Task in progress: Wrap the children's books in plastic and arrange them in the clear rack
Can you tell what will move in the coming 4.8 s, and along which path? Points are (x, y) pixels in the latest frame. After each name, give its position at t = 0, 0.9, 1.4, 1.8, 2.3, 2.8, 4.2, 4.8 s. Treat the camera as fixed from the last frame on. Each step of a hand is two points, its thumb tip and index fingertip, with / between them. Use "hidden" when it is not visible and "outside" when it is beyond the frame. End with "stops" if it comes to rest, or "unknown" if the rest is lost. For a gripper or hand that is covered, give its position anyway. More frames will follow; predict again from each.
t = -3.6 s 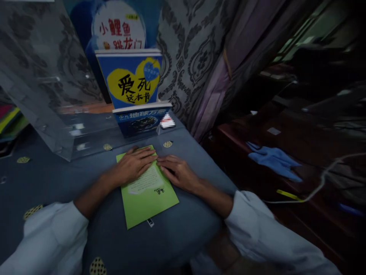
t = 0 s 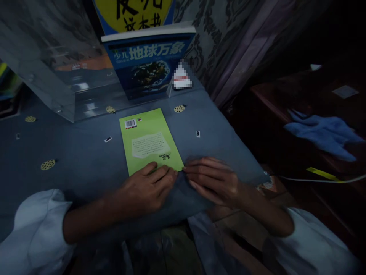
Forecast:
green paperback with girl on cover: (150, 145) (148, 146) (145, 146) (143, 142) (147, 145) (151, 146) (157, 212) (172, 180)
left hand: (168, 184)/(177, 176) (155, 195)/(161, 181) (134, 203)/(141, 188) (120, 196)/(132, 183) (121, 168)/(131, 157) (123, 134)/(128, 128) (115, 232)/(133, 179) (117, 179)/(130, 167)
right hand: (188, 180)/(182, 182) (170, 192)/(165, 191) (152, 200)/(148, 197) (137, 189)/(134, 190) (125, 155)/(119, 152) (142, 123)/(134, 120) (193, 221)/(168, 188) (181, 176)/(165, 166)

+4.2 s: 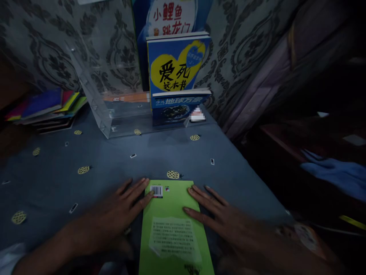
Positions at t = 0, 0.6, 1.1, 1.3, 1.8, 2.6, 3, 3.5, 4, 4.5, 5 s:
green paperback with girl on cover: (173, 233) (191, 199) (164, 154) (163, 158) stops
left hand: (127, 249)/(155, 193) (142, 189)/(152, 181) (151, 173)/(144, 166) (148, 170)/(141, 167) (142, 141)/(145, 138) (142, 144)/(147, 140) (149, 146)/(150, 138) (165, 145)/(169, 135) (167, 143)/(171, 135) (168, 144)/(173, 136) (169, 147)/(176, 140)
right hand: (208, 255)/(185, 208) (200, 195)/(185, 185) (178, 161)/(183, 164) (172, 160)/(180, 163) (162, 148)/(158, 147) (157, 147)/(154, 135) (167, 136)/(162, 131) (173, 129)/(165, 126) (174, 133)/(166, 128) (180, 142)/(171, 138) (180, 149)/(171, 144)

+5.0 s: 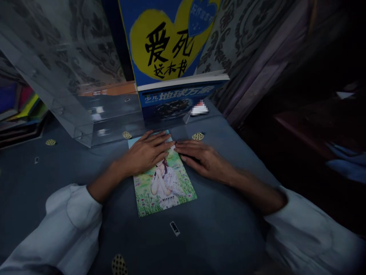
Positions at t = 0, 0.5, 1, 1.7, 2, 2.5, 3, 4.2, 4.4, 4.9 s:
left hand: (167, 154)/(174, 144) (164, 150)/(172, 142) (165, 154)/(173, 145) (164, 155)/(175, 147) (163, 156)/(177, 151) (171, 165)/(180, 159) (174, 174)/(185, 169) (182, 209)/(193, 188) (180, 205)/(191, 188) (180, 203)/(191, 192)
right hand: (181, 158)/(169, 152) (178, 165)/(168, 148) (186, 192)/(169, 152) (190, 196)/(171, 155) (190, 194)/(175, 157) (188, 197)/(174, 166) (191, 196)/(178, 179) (192, 205)/(186, 196) (191, 202)/(185, 197) (192, 204)/(191, 201)

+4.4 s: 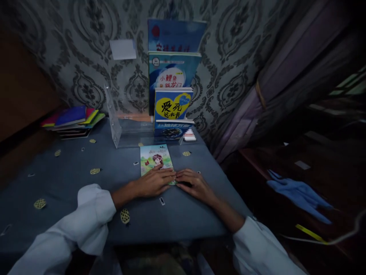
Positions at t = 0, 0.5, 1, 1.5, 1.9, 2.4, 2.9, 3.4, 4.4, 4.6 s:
green paperback with girl on cover: (157, 165) (157, 165) (157, 165) (156, 166) (155, 166) (155, 165) (156, 164) (157, 165) (141, 169) (142, 168)
left hand: (169, 187)/(177, 179) (169, 186)/(177, 182) (165, 187)/(174, 184) (159, 188)/(170, 185) (140, 195)/(150, 188) (137, 194)/(146, 190) (136, 193)/(147, 188) (144, 167)/(144, 157) (160, 179)/(156, 162) (159, 177)/(157, 167)
right hand: (176, 184)/(173, 181) (176, 183)/(176, 184) (176, 185)/(176, 184) (175, 185)/(175, 185) (171, 190)/(165, 184) (146, 194)/(136, 182) (147, 160)/(144, 151) (165, 162)/(163, 154) (170, 158)/(166, 155) (171, 157)/(166, 157)

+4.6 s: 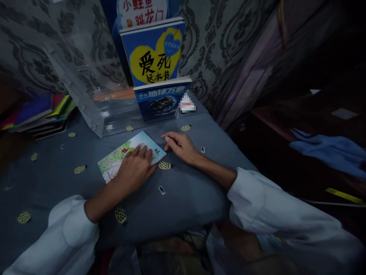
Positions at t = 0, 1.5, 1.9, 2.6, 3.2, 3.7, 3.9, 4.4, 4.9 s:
green paperback with girl on cover: (132, 158) (138, 156) (137, 156) (139, 159) (145, 150) (155, 147) (158, 132) (163, 86) (161, 93)
left hand: (154, 164)/(150, 153) (150, 183)/(150, 169) (149, 182)/(152, 176) (122, 152)/(123, 144) (124, 150)/(126, 137) (135, 155)/(140, 147) (137, 141)/(138, 142) (140, 95)/(142, 91) (141, 100)/(141, 95)
right hand: (165, 138)/(159, 139) (158, 149)/(150, 145) (154, 162)/(150, 152) (153, 182)/(150, 155) (164, 144)/(159, 136) (181, 151)/(179, 153) (182, 134)/(182, 137) (181, 81)/(178, 78) (178, 92)/(173, 88)

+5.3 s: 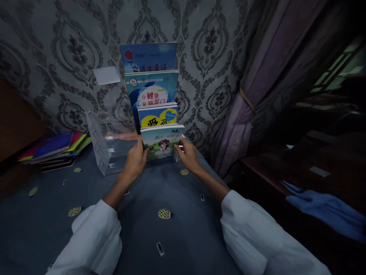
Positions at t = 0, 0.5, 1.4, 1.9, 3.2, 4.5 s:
left hand: (146, 148)/(146, 145) (146, 148)/(142, 149) (145, 147)/(144, 148) (145, 147)/(144, 148) (145, 147)/(140, 134) (144, 145)/(138, 131)
right hand: (175, 145)/(172, 143) (176, 145)/(172, 142) (176, 142)/(171, 141) (176, 142)/(171, 142) (172, 135)/(170, 132) (174, 134)/(174, 120)

